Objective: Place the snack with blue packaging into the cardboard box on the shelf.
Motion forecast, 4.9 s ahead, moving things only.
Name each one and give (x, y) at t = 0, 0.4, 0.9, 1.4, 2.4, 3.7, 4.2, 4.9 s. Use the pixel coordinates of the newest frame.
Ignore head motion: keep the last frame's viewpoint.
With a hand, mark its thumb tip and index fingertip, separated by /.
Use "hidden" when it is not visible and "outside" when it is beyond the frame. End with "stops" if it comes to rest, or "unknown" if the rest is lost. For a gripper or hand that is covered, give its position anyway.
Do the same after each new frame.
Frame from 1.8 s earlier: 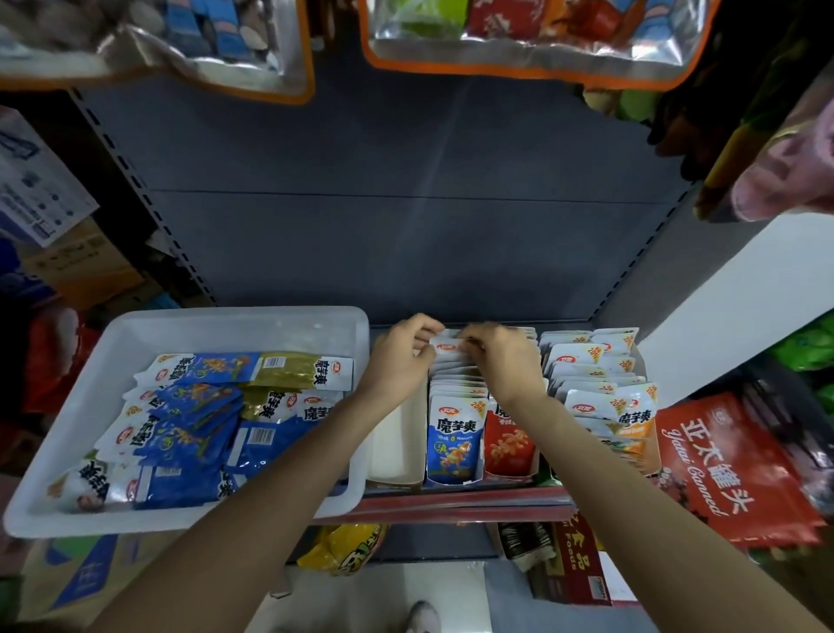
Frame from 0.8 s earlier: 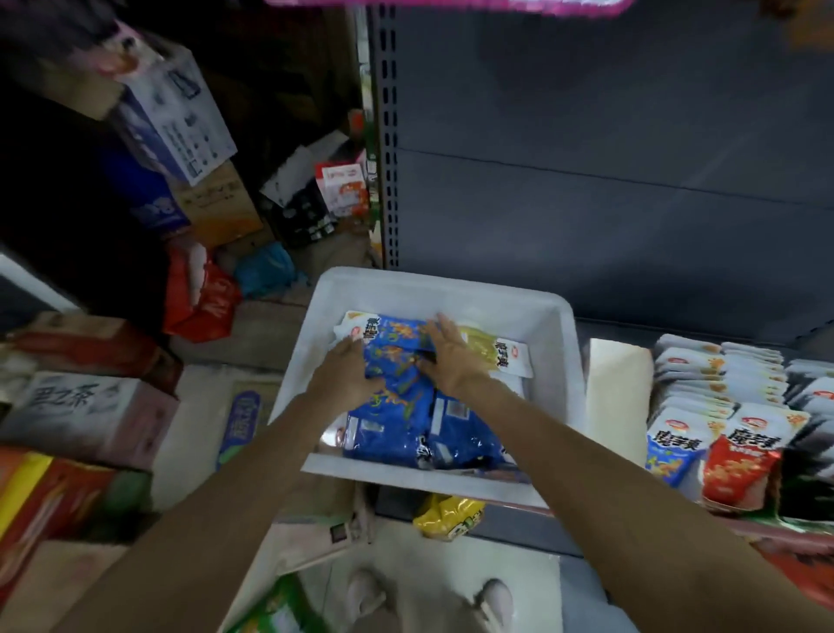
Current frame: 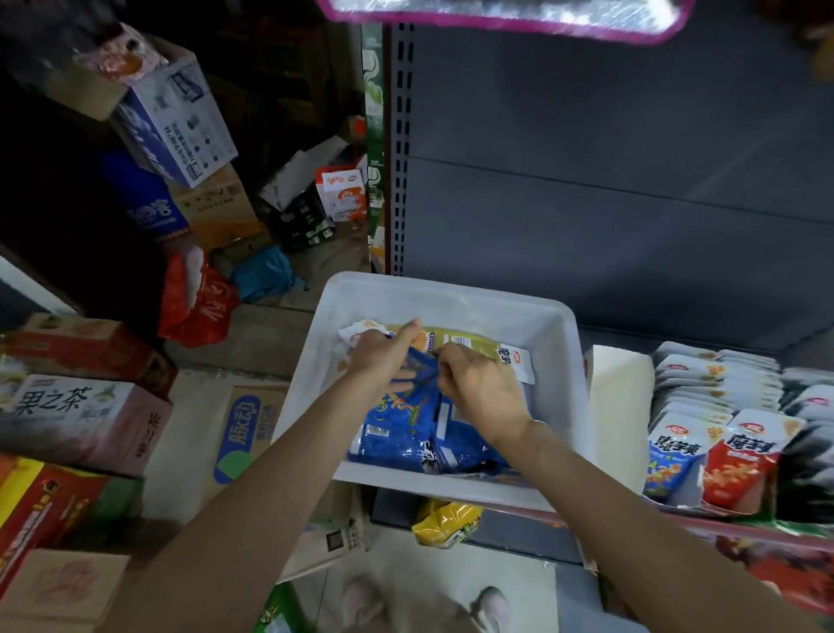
blue snack packet: (418, 369) (576, 342) (746, 310) (703, 346) hidden hidden hidden hidden
blue snack packet: (394, 359) (394, 359) (394, 359) (394, 359) (394, 359) (510, 341) (737, 329) (690, 376)
left hand: (417, 322)/(414, 346) (576, 348)/(582, 338) (651, 369)/(654, 352) (692, 348)/(698, 320) (457, 367)/(454, 362) (494, 342)/(499, 324) (652, 360)/(662, 325) (673, 366)/(675, 371)
right hand: (450, 369)/(451, 375) (587, 339)/(613, 296) (768, 321)/(775, 305) (755, 338)/(753, 318) (507, 380)/(499, 364) (524, 345)/(528, 320) (751, 337)/(777, 345) (716, 375)/(707, 368)

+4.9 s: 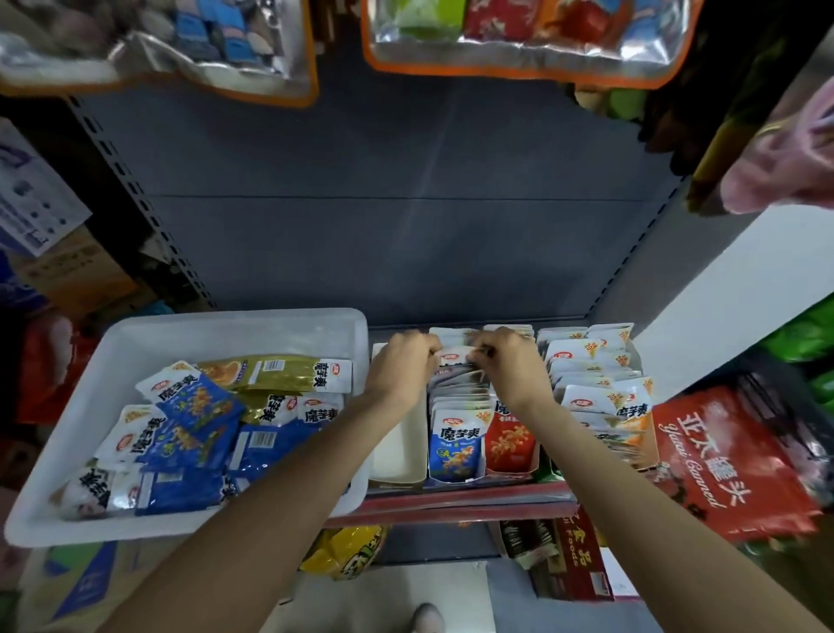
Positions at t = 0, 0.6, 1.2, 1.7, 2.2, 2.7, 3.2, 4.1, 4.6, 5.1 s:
blue snack packet: (190, 397) (190, 397) (194, 399) (257, 372) (425, 316) (467, 341) (454, 365) hidden hidden hidden
blue snack packet: (164, 439) (164, 439) (164, 439) (164, 439) (164, 439) (164, 439) (164, 439) (175, 432) (185, 398) (324, 338)
left hand: (431, 351)/(438, 354) (266, 378)/(269, 367) (162, 406)/(157, 409) (216, 378)/(214, 374) (371, 333)/(375, 323) (436, 352)/(433, 344) (438, 361)/(438, 354) (191, 479)/(187, 412) (182, 428)/(173, 379) (307, 355)/(305, 293)
right hand: (473, 350)/(469, 346) (295, 386)/(294, 372) (179, 433)/(191, 406) (237, 374)/(244, 360) (410, 324)/(412, 308) (469, 350)/(471, 337) (472, 355)/(469, 348) (184, 472)/(208, 405) (225, 418)/(232, 398) (348, 365)/(360, 350)

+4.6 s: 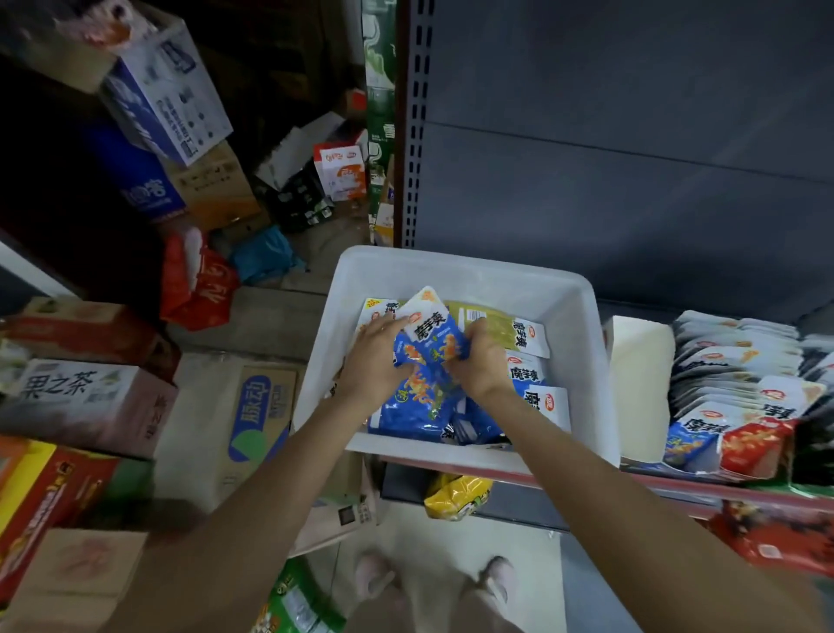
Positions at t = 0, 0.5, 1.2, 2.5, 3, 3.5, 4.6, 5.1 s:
blue snack packet: (429, 334) (621, 305) (764, 330) hidden hidden hidden hidden hidden
blue snack packet: hidden (397, 370) (397, 370) (397, 370) (413, 369) (441, 327) (772, 323) (755, 343)
blue snack packet: hidden hidden hidden hidden hidden (421, 355) (421, 336) (421, 336)
left hand: (413, 361)/(404, 313) (589, 317)/(611, 253) (722, 322)/(719, 321) (525, 346)/(521, 324) (403, 367)/(391, 321) (418, 335)/(410, 308) (735, 320)/(722, 321) (737, 317)/(737, 318)
right hand: (450, 360)/(463, 342) (620, 335)/(652, 322) (774, 331)/(778, 310) (568, 354)/(561, 327) (423, 395)/(427, 345) (468, 347)/(473, 342) (781, 324)/(791, 315) (763, 344)/(769, 349)

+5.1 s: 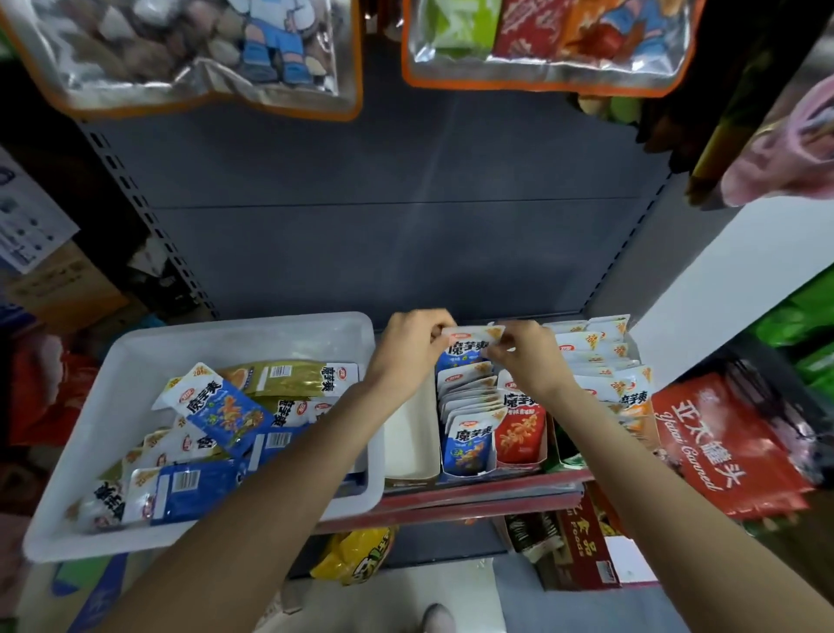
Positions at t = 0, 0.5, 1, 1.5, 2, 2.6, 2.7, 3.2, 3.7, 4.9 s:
blue snack packet: (469, 347) (462, 365) hidden hidden hidden hidden hidden hidden hidden hidden
blue snack packet: (218, 409) (218, 409) (218, 409) (211, 408) (206, 381) (428, 328) (446, 331) (462, 368) hidden hidden
blue snack packet: hidden hidden hidden hidden (286, 451) (286, 451) (286, 451) (286, 451) (286, 451) (270, 403)
left hand: (447, 329)/(450, 329) (438, 360)/(448, 363) (295, 385)/(298, 377) (194, 457)/(200, 413) (171, 382)/(165, 374) (398, 332)/(396, 323) (421, 335)/(421, 322) (443, 347)/(451, 345) (416, 363)/(418, 352) (232, 384)/(246, 379)
right hand: (483, 346)/(489, 348) (483, 356)/(478, 353) (325, 388)/(321, 378) (224, 436)/(242, 392) (226, 404)/(212, 394) (440, 341)/(438, 340) (461, 345)/(461, 345) (481, 348)/(473, 345) (440, 359)/(432, 351) (290, 385)/(300, 377)

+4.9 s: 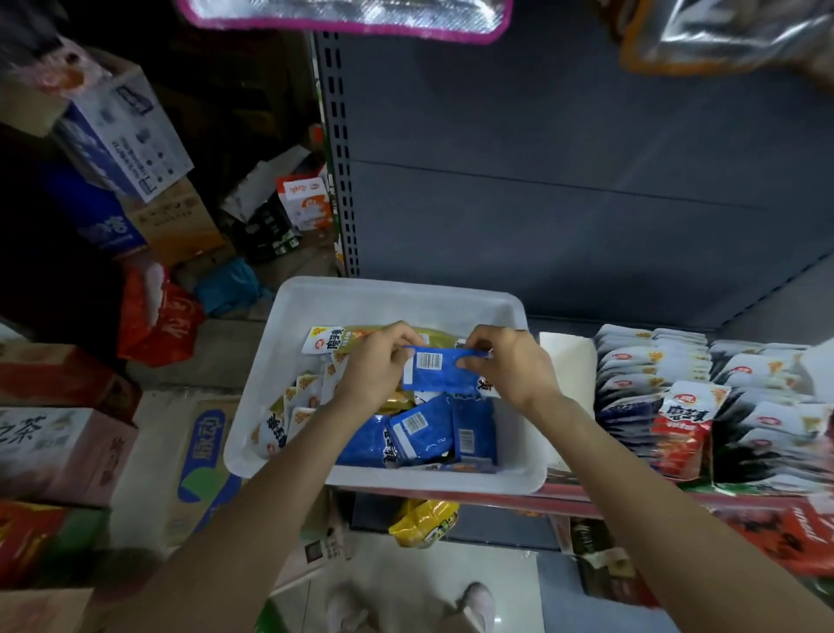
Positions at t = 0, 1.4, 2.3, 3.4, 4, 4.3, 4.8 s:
blue snack packet: (440, 369) (677, 331) (635, 362) (631, 367) hidden hidden hidden
blue snack packet: (425, 429) (425, 429) (425, 429) (423, 429) (578, 318) (655, 313) (655, 352)
left hand: (407, 344)/(419, 342) (636, 325)/(643, 309) (617, 354)/(618, 346) (404, 420)/(397, 365) (534, 327)/(538, 299) (607, 321)/(614, 314) (635, 340)/(633, 338)
right hand: (462, 355)/(468, 349) (700, 319)/(696, 304) (656, 359)/(651, 349) (447, 400)/(444, 392) (580, 323)/(586, 302) (660, 317)/(667, 290) (674, 342)/(677, 333)

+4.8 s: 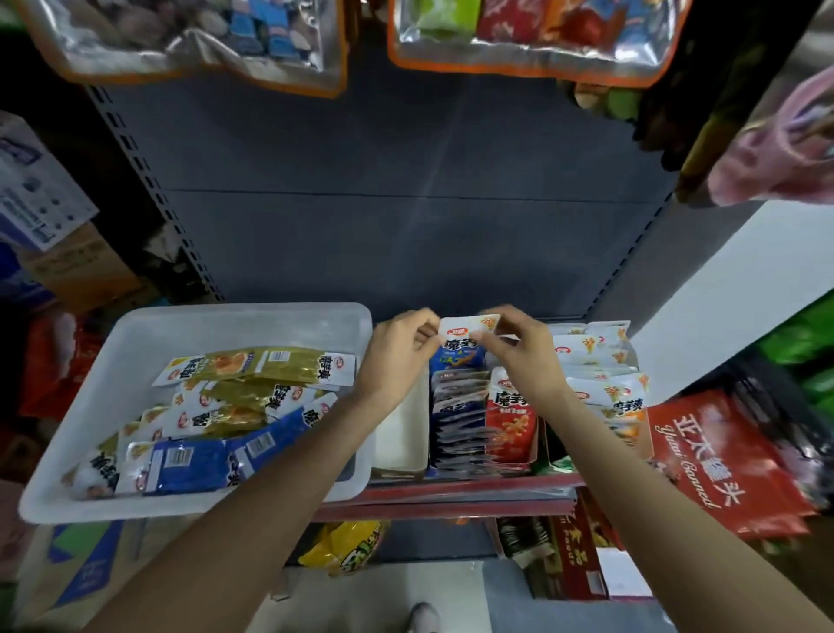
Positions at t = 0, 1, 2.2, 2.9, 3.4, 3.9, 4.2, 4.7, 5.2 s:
blue snack packet: (463, 343) (460, 365) (460, 365) (460, 365) (460, 365) (460, 365) hidden hidden hidden
blue snack packet: (278, 437) (270, 442) (357, 336) (484, 287) (485, 307) (454, 342) hidden hidden hidden
blue snack packet: hidden hidden hidden (278, 420) (278, 420) (278, 420) (278, 420) (285, 419) (283, 388)
left hand: (438, 335)/(437, 333) (249, 457)/(246, 387) (371, 380)/(356, 318) (438, 376)/(439, 360) (443, 360)/(438, 352) (438, 360)/(439, 353) (379, 369)/(382, 359) (260, 453)/(261, 406) (282, 430)/(291, 387)
right hand: (474, 332)/(474, 323) (297, 441)/(296, 397) (374, 321)/(412, 296) (504, 273)/(525, 269) (495, 297)/(507, 291) (477, 333)/(464, 328) (419, 337)/(407, 330) (287, 434)/(315, 404) (297, 383)/(304, 363)

